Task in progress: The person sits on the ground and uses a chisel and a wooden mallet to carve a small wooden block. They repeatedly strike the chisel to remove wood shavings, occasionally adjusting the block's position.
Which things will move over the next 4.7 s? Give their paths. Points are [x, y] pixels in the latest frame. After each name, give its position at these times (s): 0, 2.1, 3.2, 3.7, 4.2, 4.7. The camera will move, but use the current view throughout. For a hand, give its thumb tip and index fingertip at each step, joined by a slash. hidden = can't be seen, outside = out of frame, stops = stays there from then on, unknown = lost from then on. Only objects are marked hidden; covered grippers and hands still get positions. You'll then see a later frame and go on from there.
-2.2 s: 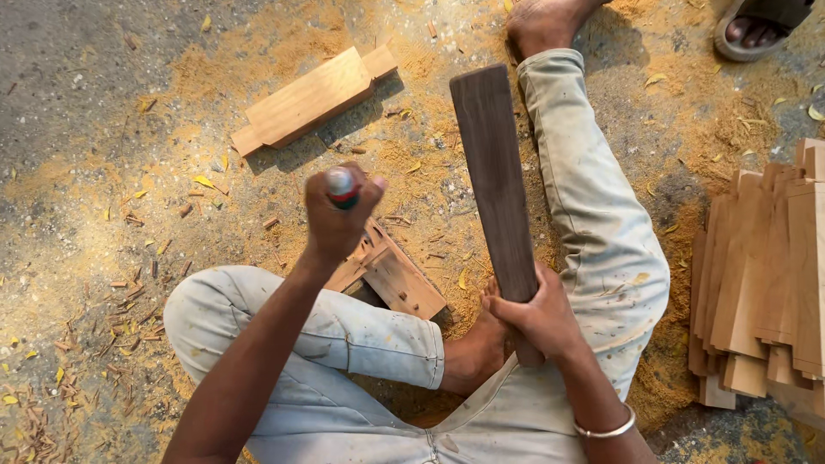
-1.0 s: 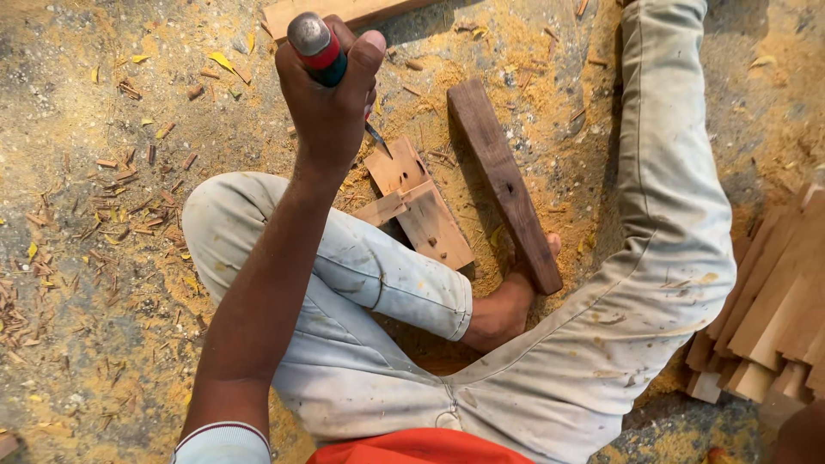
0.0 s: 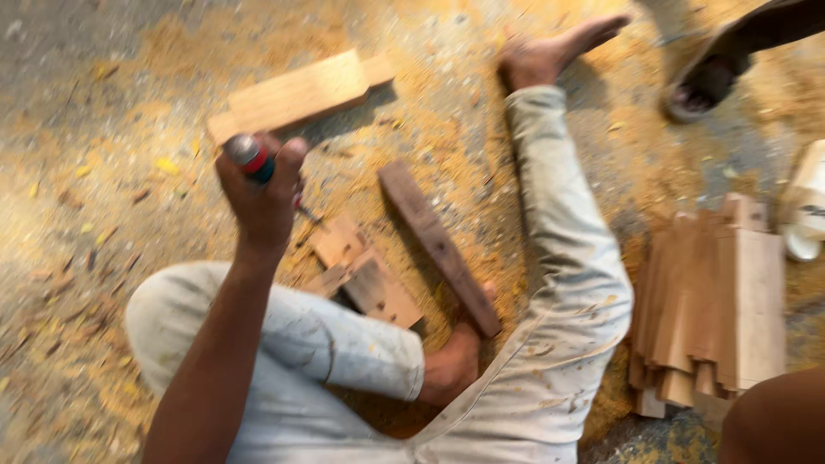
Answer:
chisel with red and green handle: [277, 183] hidden [265, 182] [345, 232] [514, 240] [509, 252]
right hand: outside outside [584, 2]/outside [377, 298]/[409, 241] [484, 258]/[480, 276] [489, 259]/[483, 279]

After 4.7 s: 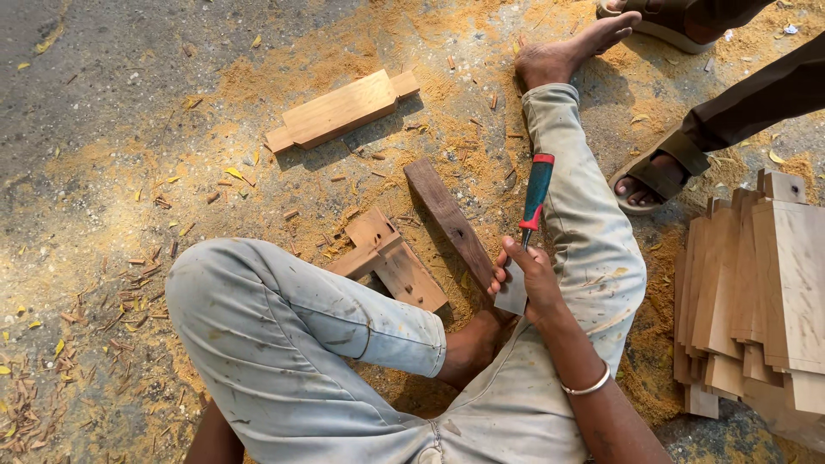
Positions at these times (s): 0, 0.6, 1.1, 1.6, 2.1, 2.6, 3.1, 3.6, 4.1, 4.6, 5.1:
chisel with red and green handle: [527, 232] [519, 233] [513, 233] [400, 219] [331, 210] [367, 214] [375, 217] [363, 211] [362, 211] [367, 206] [368, 210]
dark wooden mallet: [456, 229] [456, 229] [456, 229] [456, 229] [465, 232] [471, 228] [550, 143] [551, 140] [432, 178] [419, 167] [511, 93]
left hand: [276, 313]/[266, 300] [278, 306]/[270, 292] [269, 292]/[263, 279] [289, 205]/[283, 178] [372, 201]/[348, 215] [399, 212]/[376, 224] [405, 211]/[387, 221] [394, 208]/[375, 220] [394, 201]/[377, 214] [399, 205]/[384, 212] [399, 207]/[384, 213]
right hand: [508, 239]/[505, 260] [500, 242]/[497, 263] [492, 249]/[494, 269] [396, 250]/[411, 262] [479, 296]/[512, 278] [482, 282]/[486, 287] [482, 274]/[489, 249] [486, 249]/[496, 220] [507, 240]/[522, 205] [482, 229]/[499, 207] [486, 230]/[502, 200]

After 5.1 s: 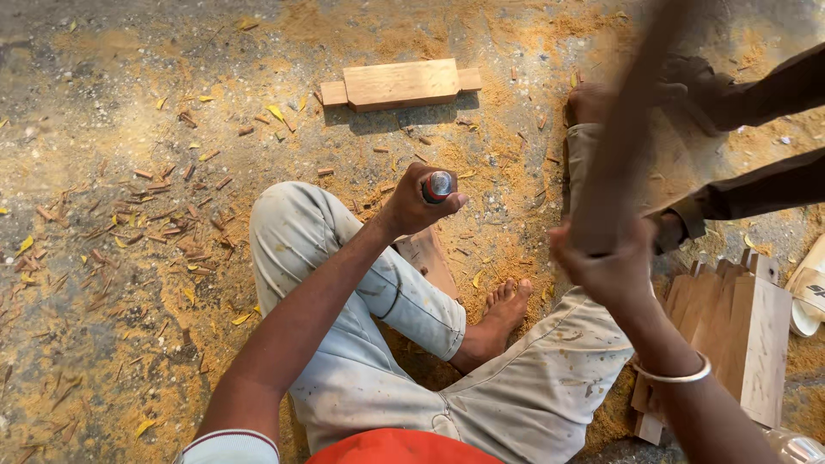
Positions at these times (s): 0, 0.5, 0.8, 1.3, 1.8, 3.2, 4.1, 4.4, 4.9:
chisel with red and green handle: [432, 192] [426, 193] [421, 196] [403, 159] [484, 186] [487, 186] [480, 205] [477, 202] [473, 204]
dark wooden mallet: [625, 129] [544, 150] [680, 152] [547, 211] [593, 247] [587, 235] [609, 248] [624, 264] [616, 256]
left hand: [465, 197]/[445, 199] [456, 197]/[439, 200] [453, 202]/[431, 210] [436, 142]/[425, 158] [520, 192]/[498, 193] [518, 195]/[497, 192] [511, 211]/[497, 208] [507, 209]/[492, 207] [503, 212]/[489, 206]
right hand: [560, 241]/[580, 220] [541, 240]/[561, 226] [546, 244]/[566, 226] [519, 306]/[528, 291] [529, 315]/[533, 306] [533, 307]/[537, 304] [561, 303]/[569, 298] [577, 293]/[579, 286] [554, 294]/[558, 292]

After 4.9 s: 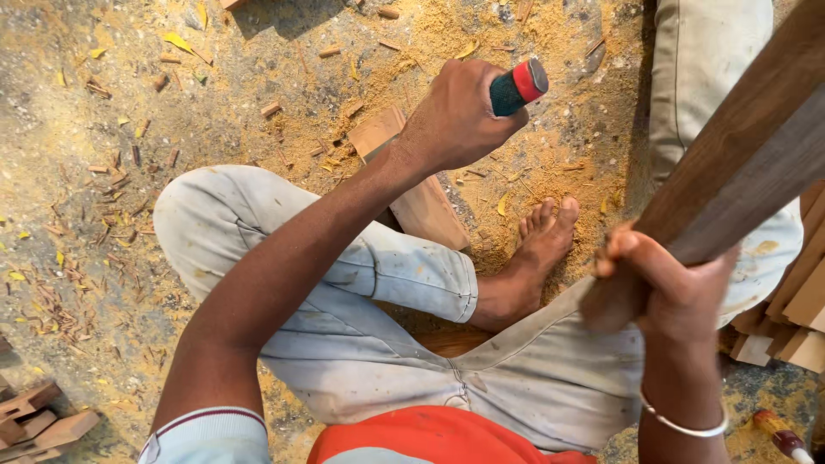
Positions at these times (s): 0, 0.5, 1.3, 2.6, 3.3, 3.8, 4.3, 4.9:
chisel with red and green handle: [469, 108] [259, 62] [325, 193] [300, 145] [317, 135] hidden hidden [269, 241]
dark wooden mallet: [728, 161] [659, 134] [563, 113] [571, 123] [557, 127] [561, 30] [544, 117] [533, 172]
left hand: [518, 110]/[496, 103] outside/[273, 3] [364, 178]/[338, 191] [363, 189]/[345, 168] [382, 177]/[357, 151] unknown
right hand: [603, 242]/[613, 229] [583, 261]/[588, 249] [506, 289]/[533, 250] [547, 219]/[557, 202] [545, 214]/[557, 200] unknown

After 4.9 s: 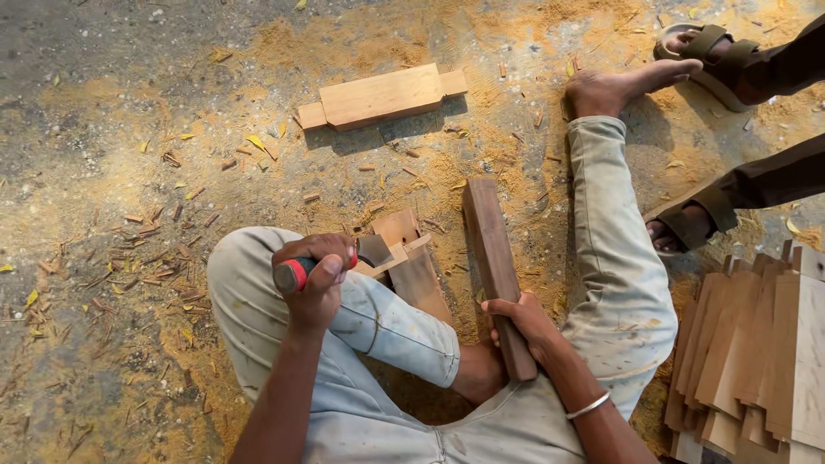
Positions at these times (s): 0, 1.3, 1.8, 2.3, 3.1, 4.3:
chisel with red and green handle: [331, 262] [347, 267] [341, 264] [302, 263] hidden hidden
dark wooden mallet: [498, 275] [489, 240] [334, 112] [258, 166] [239, 201] [384, 250]
left hand: [332, 260]/[332, 273] [348, 267]/[344, 278] [336, 263]/[335, 267] [337, 249]/[342, 237] [343, 242]/[343, 234] [360, 243]/[360, 230]
right hand: [483, 302]/[490, 306] [481, 305]/[498, 283] [346, 232]/[372, 72] [362, 258]/[387, 168] [383, 270]/[410, 173] [475, 247]/[486, 221]

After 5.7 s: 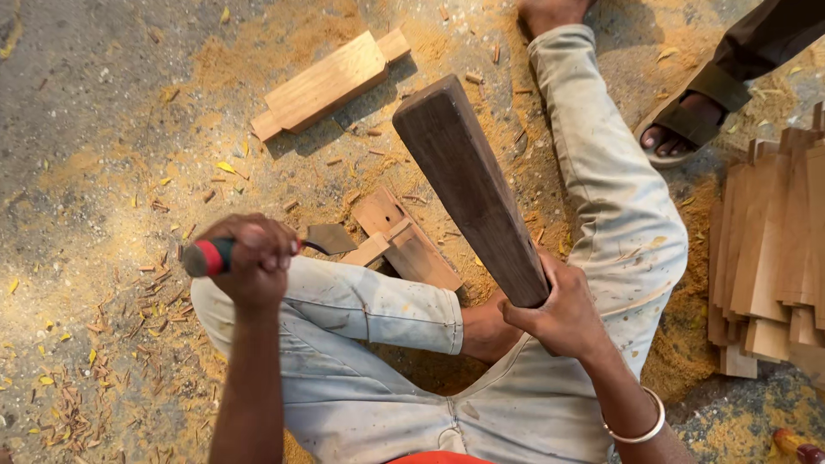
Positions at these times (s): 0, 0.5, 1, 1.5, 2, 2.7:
chisel with red and green handle: [280, 249] [322, 266] stops
dark wooden mallet: [474, 200] [471, 210] [466, 213] [474, 207] [472, 190] [300, 125]
left hand: [254, 231]/[259, 252] [330, 266]/[323, 280] [336, 267]/[328, 283] [330, 262]/[324, 278] [338, 254]/[330, 272] [331, 254]/[327, 268]
right hand: [506, 303]/[516, 266] [486, 309]/[496, 271] [484, 310]/[493, 268] [486, 309]/[495, 280] [489, 301]/[500, 270] [466, 234]/[483, 196]

